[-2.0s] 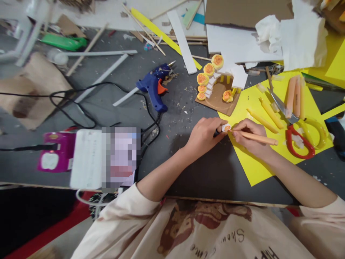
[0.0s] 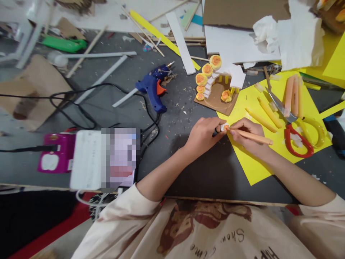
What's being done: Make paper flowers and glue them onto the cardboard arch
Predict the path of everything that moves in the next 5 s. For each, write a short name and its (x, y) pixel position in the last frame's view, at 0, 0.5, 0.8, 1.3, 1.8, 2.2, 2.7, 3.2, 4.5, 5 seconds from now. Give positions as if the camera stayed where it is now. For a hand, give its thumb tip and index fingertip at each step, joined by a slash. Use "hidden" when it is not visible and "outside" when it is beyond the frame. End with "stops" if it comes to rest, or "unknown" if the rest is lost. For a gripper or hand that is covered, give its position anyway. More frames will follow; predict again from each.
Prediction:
right hand: (228, 132)/(233, 134) (228, 133)/(231, 135) (229, 131)/(234, 134) (230, 129)/(233, 131) (231, 128)/(237, 131) (231, 128)/(237, 132) (230, 129)/(236, 134) (230, 130)/(236, 136) (231, 128)/(236, 133) (237, 122)/(231, 121)

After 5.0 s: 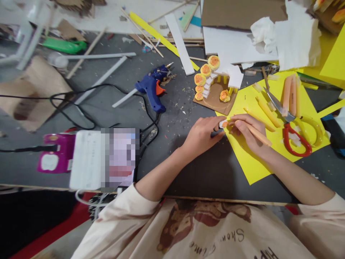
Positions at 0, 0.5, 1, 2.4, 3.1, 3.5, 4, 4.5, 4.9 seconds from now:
right hand: (236, 121)/(230, 120) (235, 124)/(231, 119) (240, 121)/(235, 122) (231, 127)/(234, 128) (232, 129)/(234, 131) stops

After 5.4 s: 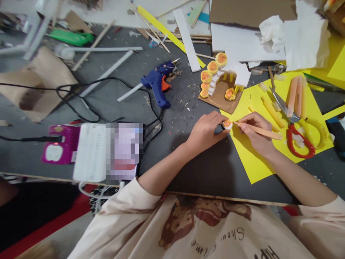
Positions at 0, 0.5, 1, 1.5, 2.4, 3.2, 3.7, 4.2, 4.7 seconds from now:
left hand: (226, 129)/(226, 124) (223, 127)/(226, 122) (223, 127)/(226, 122) (223, 128)/(227, 122) (219, 129)/(230, 124) (221, 128)/(228, 124) (221, 128)/(228, 124) (224, 129)/(228, 123) (223, 130)/(230, 123)
right hand: (239, 124)/(240, 126) (233, 128)/(238, 127) (232, 129)/(235, 130) (233, 126)/(240, 129) stops

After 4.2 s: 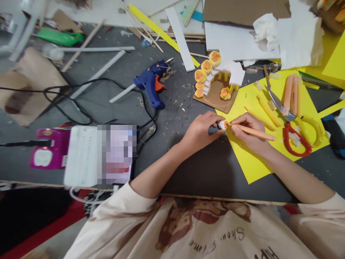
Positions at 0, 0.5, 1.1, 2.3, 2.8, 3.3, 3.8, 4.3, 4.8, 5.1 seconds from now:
small white and orange paper flower: (223, 124) (223, 126) (223, 126) (222, 124) (221, 125) (221, 125) (219, 121) (217, 117) (219, 122) (220, 123)
orange marker: (252, 132) (252, 131) (251, 133) (252, 131) (249, 132) (248, 132) (261, 131) (244, 109) stops
yellow marker: (259, 117) (259, 117) (259, 117) (259, 117) (259, 117) (259, 117) (256, 113) (253, 109) (248, 135) (249, 127)
left hand: (220, 129)/(224, 123) (220, 130)/(226, 123) (220, 130)/(225, 123) (219, 129)/(223, 123) (217, 129)/(223, 125) (218, 129)/(223, 125) (218, 127)/(218, 119) (215, 122)/(218, 114) (218, 125)/(219, 121) (219, 127)/(220, 121)
right hand: (230, 127)/(234, 128) (229, 127)/(233, 129) (228, 130)/(232, 132) (228, 128)/(233, 129) (228, 129)/(231, 130) (228, 129)/(230, 129) (236, 121)/(236, 122) (255, 122)/(250, 106) (232, 128)/(231, 129) (228, 123)/(231, 125)

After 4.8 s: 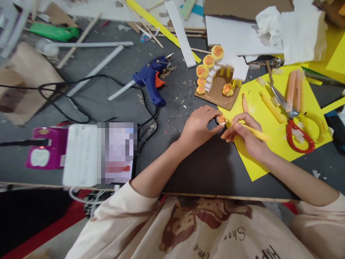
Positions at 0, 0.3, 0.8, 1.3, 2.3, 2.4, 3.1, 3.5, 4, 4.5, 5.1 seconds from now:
yellow marker: (252, 131) (253, 124) (249, 128) (250, 127) (252, 127) (250, 128) (251, 130) (250, 130) (251, 130) (250, 130) (254, 128)
right hand: (236, 125)/(234, 126) (232, 120)/(234, 121) (225, 126)/(231, 128) (226, 126)/(231, 128) (227, 124)/(234, 129) (227, 125)/(234, 130) (224, 130)/(233, 130) (228, 127)/(234, 129) (229, 126)/(234, 128) (227, 128)/(233, 129) (229, 125)/(235, 129)

